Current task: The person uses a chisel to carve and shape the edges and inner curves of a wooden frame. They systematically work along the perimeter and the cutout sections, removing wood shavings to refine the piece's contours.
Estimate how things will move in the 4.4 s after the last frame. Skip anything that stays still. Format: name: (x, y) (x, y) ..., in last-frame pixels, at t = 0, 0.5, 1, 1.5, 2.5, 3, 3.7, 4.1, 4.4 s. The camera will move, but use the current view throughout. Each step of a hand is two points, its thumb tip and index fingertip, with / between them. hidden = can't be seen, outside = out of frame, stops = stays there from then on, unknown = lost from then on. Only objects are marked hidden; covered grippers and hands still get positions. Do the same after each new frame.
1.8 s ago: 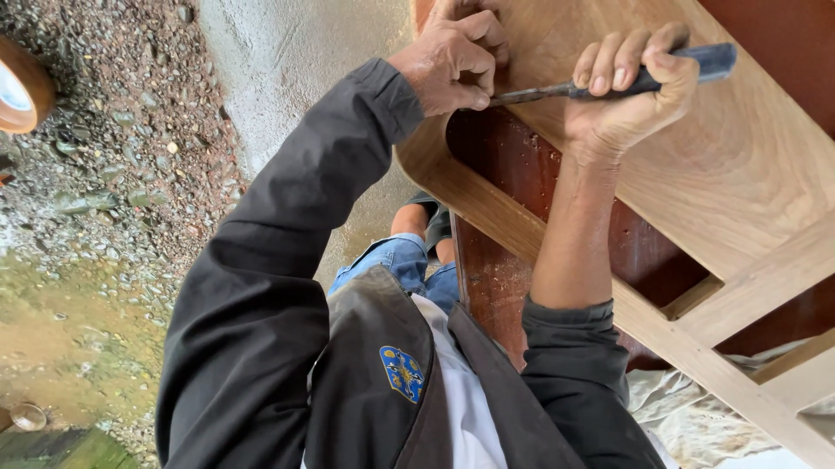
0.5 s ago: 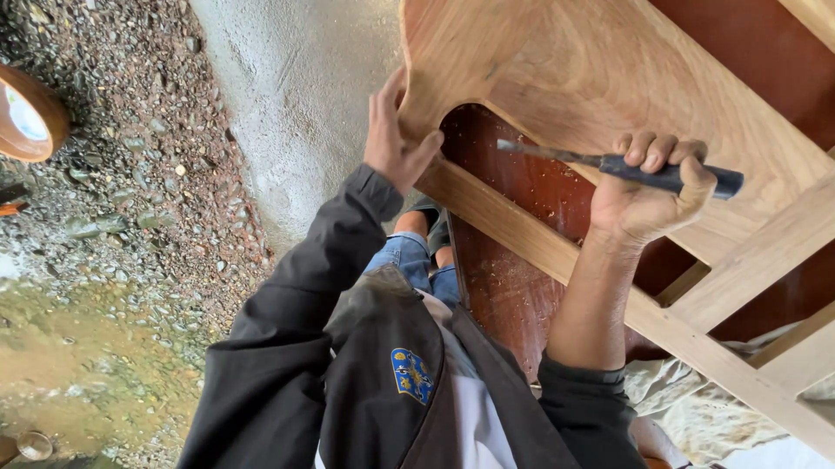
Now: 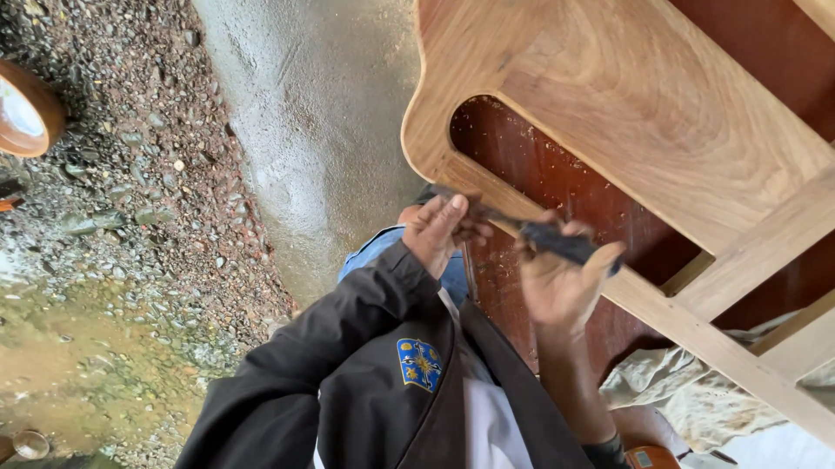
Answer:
chisel with dark blue handle: (524, 229) (477, 249) (479, 218) (482, 210) (460, 200) (454, 201) (460, 209) (451, 204) (441, 196)
left hand: (465, 197)/(469, 205) (471, 182)/(443, 154) (457, 155)/(419, 75) (455, 145)/(420, 76) (448, 130)/(418, 93) (449, 127)/(413, 98) (448, 131)/(422, 87) (452, 120)/(419, 111) (451, 114)/(418, 112)
right hand: (618, 257)/(580, 234) (491, 275)/(487, 235) (491, 231)/(482, 195) (491, 221)/(483, 187) (467, 217)/(467, 182) (457, 217)/(461, 184) (468, 224)/(468, 189) (457, 220)/(458, 188) (443, 213)/(450, 183)

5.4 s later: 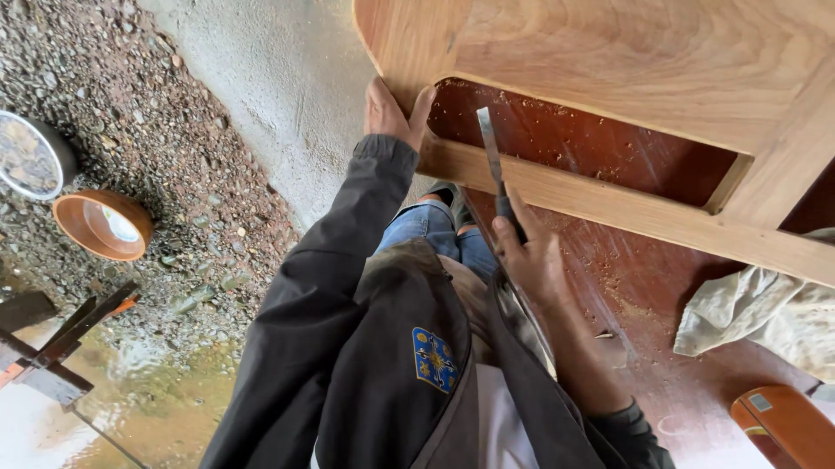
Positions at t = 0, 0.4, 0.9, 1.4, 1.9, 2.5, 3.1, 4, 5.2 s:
chisel with dark blue handle: (501, 190) (511, 133) (507, 124) (514, 112) (518, 89) (508, 74) (585, 188) (751, 357) (723, 362)
left hand: (431, 92)/(386, 87) (489, 120)/(471, 97) (499, 123)/(461, 87) (507, 119)/(464, 85) (509, 115)/(462, 80) (487, 121)/(466, 90) (411, 130)/(396, 103) (640, 229)/(668, 187) (476, 135)/(461, 104)
right hand: (501, 222)/(513, 183) (523, 168)/(514, 128) (514, 157)/(503, 122) (527, 139)/(508, 106) (537, 108)/(512, 85) (541, 86)/(511, 71) (597, 216)/(584, 177) (737, 373)/(773, 362) (622, 376)/(654, 371)

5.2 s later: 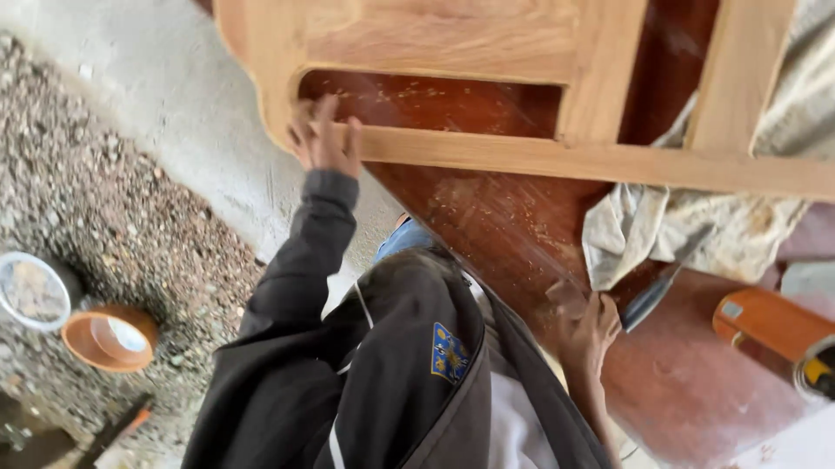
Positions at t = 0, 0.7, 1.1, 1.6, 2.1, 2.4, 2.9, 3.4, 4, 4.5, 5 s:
small reddish-brown sandpaper piece: (566, 297) (495, 144) hidden hidden hidden hidden hidden hidden hidden hidden hidden
left hand: (355, 125)/(329, 102) (322, 132)/(300, 132) (289, 23)/outside outside outside outside outside outside outside outside outside
right hand: (566, 307)/(593, 294) (512, 154)/(516, 153) (468, 54)/(460, 27) outside outside outside outside outside outside outside outside

